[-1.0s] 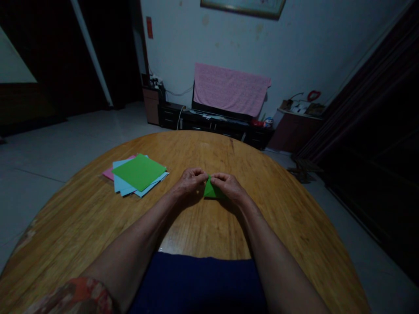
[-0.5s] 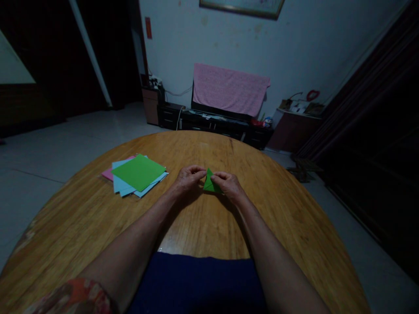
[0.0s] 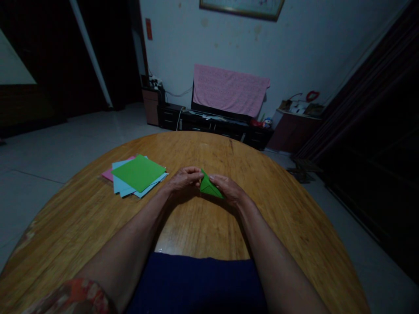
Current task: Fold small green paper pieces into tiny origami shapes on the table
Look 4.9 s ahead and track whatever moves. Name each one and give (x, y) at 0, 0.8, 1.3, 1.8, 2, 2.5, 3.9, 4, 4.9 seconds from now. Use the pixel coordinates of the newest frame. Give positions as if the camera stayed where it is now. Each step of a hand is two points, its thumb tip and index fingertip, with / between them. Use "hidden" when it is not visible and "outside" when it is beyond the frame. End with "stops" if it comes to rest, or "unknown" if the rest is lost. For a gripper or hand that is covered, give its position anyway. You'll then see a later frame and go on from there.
left hand: (205, 175)/(202, 176) (205, 173)/(204, 169) (214, 179)/(208, 166) unknown
right hand: (210, 177)/(205, 182) (211, 179)/(206, 180) (211, 173)/(211, 172) (208, 179)/(206, 174) (210, 184)/(206, 175) (214, 185)/(208, 179) (221, 195)/(212, 192) (221, 195)/(212, 192) (219, 196)/(215, 195)

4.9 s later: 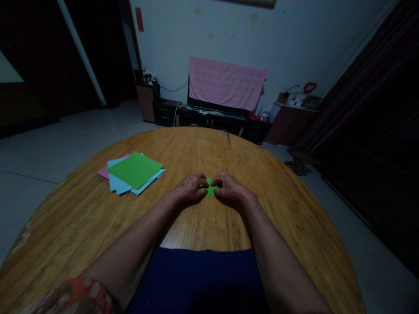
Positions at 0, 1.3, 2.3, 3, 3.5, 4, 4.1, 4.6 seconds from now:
small folded green paper: (210, 188) (206, 191) (206, 181) (207, 179) (208, 186) (204, 177) (203, 177) (207, 167)
left hand: (207, 190)/(208, 191) (201, 191)/(209, 178) (205, 181)/(206, 172) (205, 172)/(201, 175) (206, 177)/(203, 179) (200, 172)/(197, 176) (199, 170)/(196, 174) (204, 170)/(199, 177)
right hand: (217, 190)/(213, 190) (213, 188)/(210, 186) (211, 172)/(209, 174) (210, 170)/(209, 172) (210, 174)/(209, 178) (212, 171)/(209, 179) (211, 173)/(208, 180) (215, 169)/(213, 176)

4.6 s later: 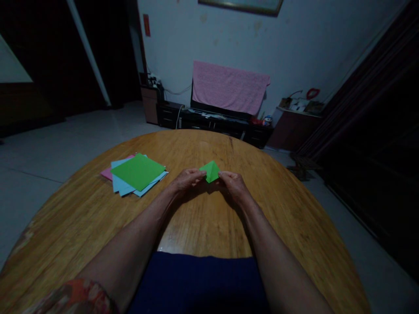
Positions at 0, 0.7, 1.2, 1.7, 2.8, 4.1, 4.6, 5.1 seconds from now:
small folded green paper: (210, 171) (209, 171) (210, 172) (207, 175) (206, 182) (205, 191) stops
left hand: (207, 173)/(202, 181) (208, 178)/(204, 182) (208, 179)/(205, 182) (205, 181)/(201, 183) (207, 177)/(202, 178) (207, 183)/(205, 187) stops
right hand: (218, 173)/(216, 180) (217, 172)/(214, 178) (211, 177)/(211, 178) (213, 178)/(213, 168) (211, 175)/(212, 171) (207, 181)/(209, 183) stops

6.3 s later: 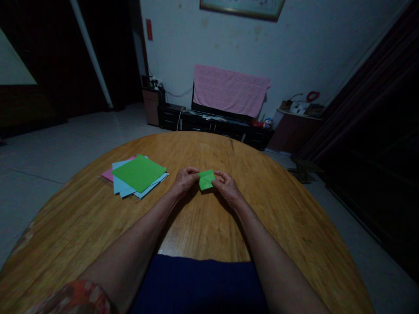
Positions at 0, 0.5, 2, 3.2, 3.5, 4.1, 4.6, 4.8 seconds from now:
small folded green paper: (207, 180) (211, 183) (212, 185) (212, 190) stops
left hand: (201, 177)/(200, 172) (205, 191)/(213, 188) (210, 186)/(209, 187) (205, 185)/(210, 178) (205, 185)/(210, 180) (205, 184)/(210, 179) (205, 185)/(207, 181) (206, 186)/(204, 188)
right hand: (212, 181)/(214, 173) (217, 179)/(212, 176) (218, 190)/(213, 185) (220, 188)/(215, 185) (222, 189)/(216, 187) (218, 186)/(216, 191) stops

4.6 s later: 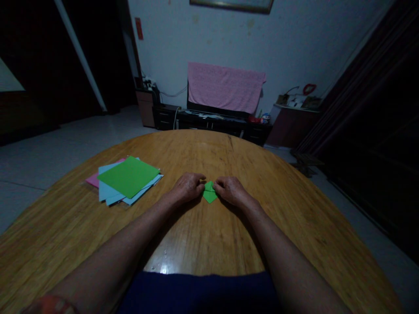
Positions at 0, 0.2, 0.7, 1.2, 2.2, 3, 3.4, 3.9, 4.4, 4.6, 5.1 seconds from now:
small folded green paper: (209, 192) (210, 192) (210, 192) (210, 190) (215, 182) (212, 180) (208, 179) (207, 177) (206, 177) (207, 178) (210, 179)
left hand: (204, 185)/(206, 181) (205, 186)/(202, 189) (203, 188)/(203, 189) (203, 189)/(203, 190) (208, 182)/(207, 185) (209, 179)/(208, 179) (207, 173)/(205, 173) (206, 171)/(204, 172) (206, 170)/(204, 170) (207, 171)/(205, 170) (211, 177)/(207, 176)
right hand: (216, 185)/(217, 192) (215, 185)/(215, 190) (212, 187)/(216, 190) (213, 191)/(214, 189) (211, 180)/(210, 171) (213, 180)/(211, 174) (212, 181)/(211, 176) (214, 176)/(215, 177) (213, 176)/(215, 176) (211, 177)/(212, 173) (211, 175)/(212, 177)

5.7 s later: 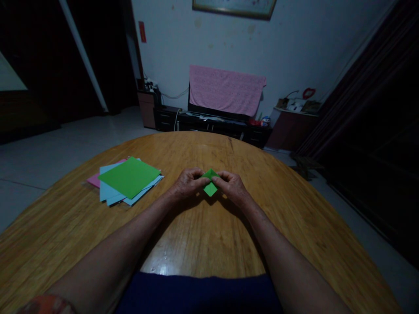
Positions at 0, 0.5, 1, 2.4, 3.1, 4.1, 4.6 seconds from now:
right hand: (212, 176)/(213, 180) (212, 178)/(211, 174) (212, 175)/(209, 174) (212, 175)/(211, 176) (211, 176)/(211, 176) (216, 172)/(216, 171) (218, 171)/(217, 170)

